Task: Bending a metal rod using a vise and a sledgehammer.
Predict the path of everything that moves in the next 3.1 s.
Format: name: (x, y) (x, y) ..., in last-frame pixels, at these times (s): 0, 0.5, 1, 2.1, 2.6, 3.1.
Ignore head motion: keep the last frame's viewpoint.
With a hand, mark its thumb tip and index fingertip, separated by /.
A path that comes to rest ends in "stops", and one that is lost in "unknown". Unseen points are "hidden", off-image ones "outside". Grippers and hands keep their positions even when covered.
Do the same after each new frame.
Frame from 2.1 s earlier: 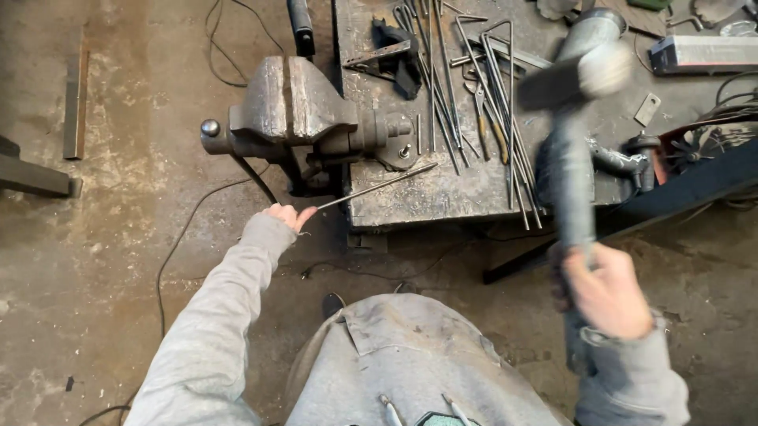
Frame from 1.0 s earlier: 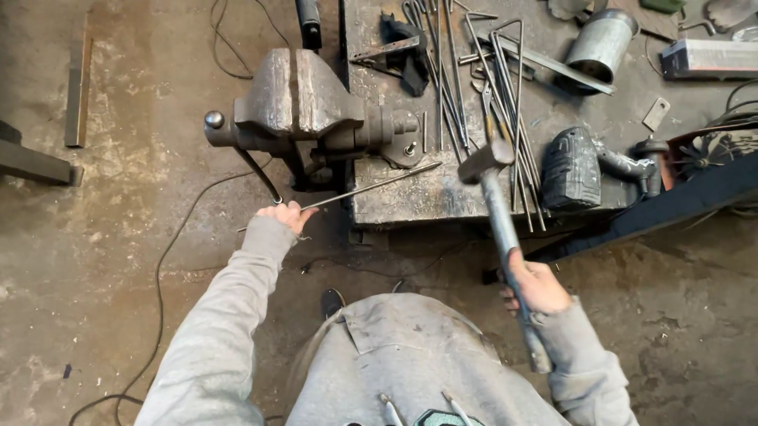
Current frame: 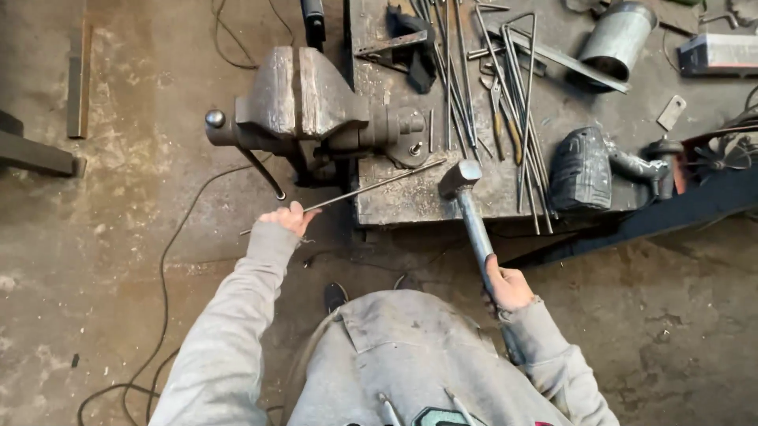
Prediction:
short-handled sledgehammer: (478, 237) (625, 170) (474, 237) (534, 188) (475, 237) (472, 234)
metal rod with looped end: (346, 196) (345, 197) (345, 199) (350, 203) (357, 196) (425, 129)
left hand: (316, 215)/(291, 221) (313, 215)/(288, 223) (316, 219)/(291, 223) (316, 216)/(297, 214) (316, 217)/(298, 213) (394, 189)/(386, 197)
right hand: (490, 258)/(485, 288) (609, 245)/(565, 266) (488, 256)/(477, 288) (522, 242)/(512, 266) (481, 266)/(477, 292) (479, 261)/(479, 286)

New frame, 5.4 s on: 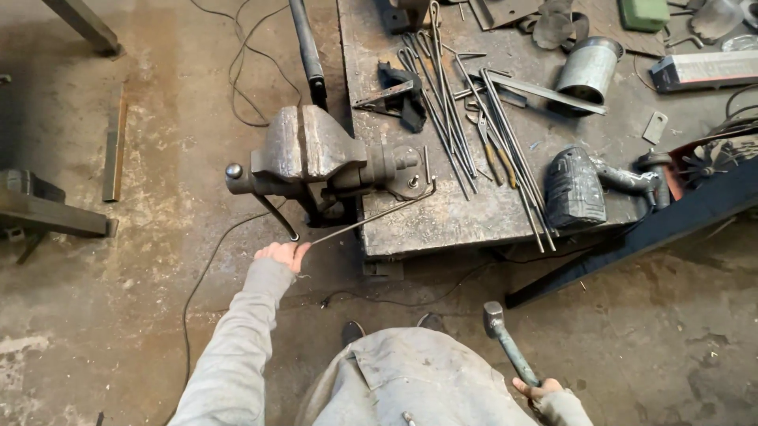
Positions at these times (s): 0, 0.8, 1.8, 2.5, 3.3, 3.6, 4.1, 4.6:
short-handled sledgehammer: hidden (570, 225) (565, 205) (489, 242) (472, 230) (495, 230) (492, 229) (512, 252)

